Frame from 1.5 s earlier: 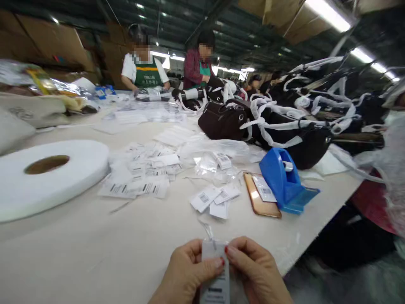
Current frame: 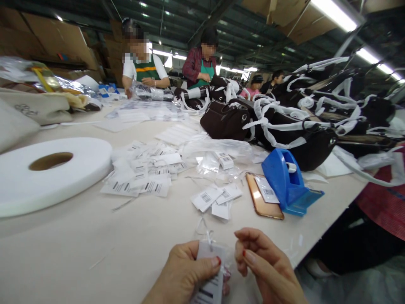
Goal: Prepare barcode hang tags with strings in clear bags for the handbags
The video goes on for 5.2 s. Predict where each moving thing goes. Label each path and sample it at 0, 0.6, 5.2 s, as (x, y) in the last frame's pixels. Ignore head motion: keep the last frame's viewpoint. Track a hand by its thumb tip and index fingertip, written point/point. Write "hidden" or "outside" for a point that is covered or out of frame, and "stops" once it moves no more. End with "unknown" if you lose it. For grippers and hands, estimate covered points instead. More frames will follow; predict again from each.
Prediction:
left hand: (228, 262)/(227, 263) (228, 293)/(229, 290) unknown
right hand: (245, 251)/(238, 237) (229, 284)/(224, 294) unknown

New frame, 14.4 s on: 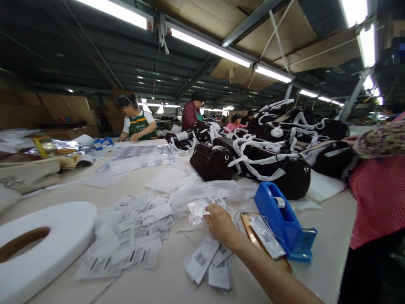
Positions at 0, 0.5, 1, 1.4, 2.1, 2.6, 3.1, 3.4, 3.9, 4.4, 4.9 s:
small clear plastic bag: (199, 211) (196, 210) (197, 213) (197, 223) (196, 243) (197, 246) (194, 249) (192, 246) (190, 243) (232, 225) (239, 225)
right hand: (204, 217)/(203, 216) (200, 209)/(203, 213) (202, 204)/(204, 211) (195, 216)/(194, 229) (192, 221)/(202, 227) (191, 225)/(201, 227) (187, 232)/(193, 236) (188, 233)/(187, 228) (190, 229)/(196, 231) (234, 227)/(239, 233) (238, 228)/(243, 236)

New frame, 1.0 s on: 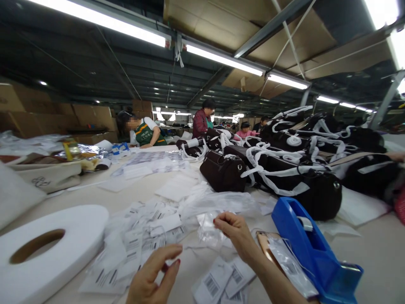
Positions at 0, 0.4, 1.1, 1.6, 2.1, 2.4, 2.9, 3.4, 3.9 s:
small clear plastic bag: (209, 231) (211, 245) (209, 269) (210, 274) (207, 278) (204, 273) (202, 268) (251, 250) (259, 251)
right hand: (215, 220)/(217, 228) (208, 236)/(206, 251) (204, 241)/(215, 248) (204, 245)/(214, 249) (199, 254)/(206, 259) (200, 255)/(198, 248) (202, 250)/(208, 253) (253, 252)/(259, 261) (259, 255)/(264, 266)

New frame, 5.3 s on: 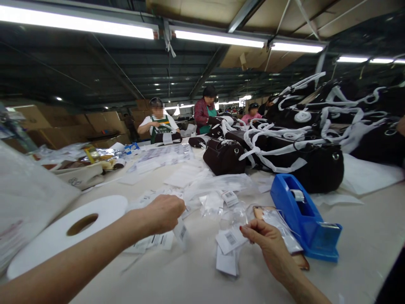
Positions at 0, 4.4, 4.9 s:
small clear plastic bag: (234, 225) outside outside
white barcode hang tag with string: (181, 233) hidden outside
right hand: (241, 227)/(246, 234) (245, 303)/outside unknown

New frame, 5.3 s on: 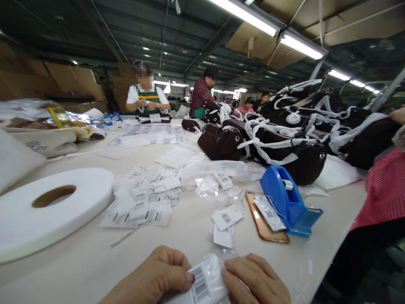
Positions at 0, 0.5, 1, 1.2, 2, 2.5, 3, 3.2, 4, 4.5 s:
small clear plastic bag: (216, 274) (206, 276) (217, 242) (215, 261) (206, 270) (206, 281) (202, 286) (204, 288) (207, 291) (209, 292)
white barcode hang tag with string: (201, 285) (199, 279) (216, 238) (213, 257) (205, 268) (204, 280) (201, 285) (203, 287) (206, 292) (209, 292)
left hand: (190, 284)/(189, 277) (193, 249)/(190, 254) (218, 248)/(226, 256) (197, 225)/(194, 217) (202, 243)/(201, 254) (201, 250)/(197, 260) (198, 245)/(194, 256) (202, 247)/(195, 260) (198, 245)/(197, 233) (201, 254)/(200, 243)
right hand: (234, 278)/(224, 278) (226, 272)/(216, 272) (218, 255)/(219, 261) (215, 265)/(217, 272) (208, 278)/(209, 282) (205, 262)/(202, 267) (202, 261)/(202, 266) (203, 258)/(202, 262) (206, 265)/(208, 269) (209, 260)/(208, 267)

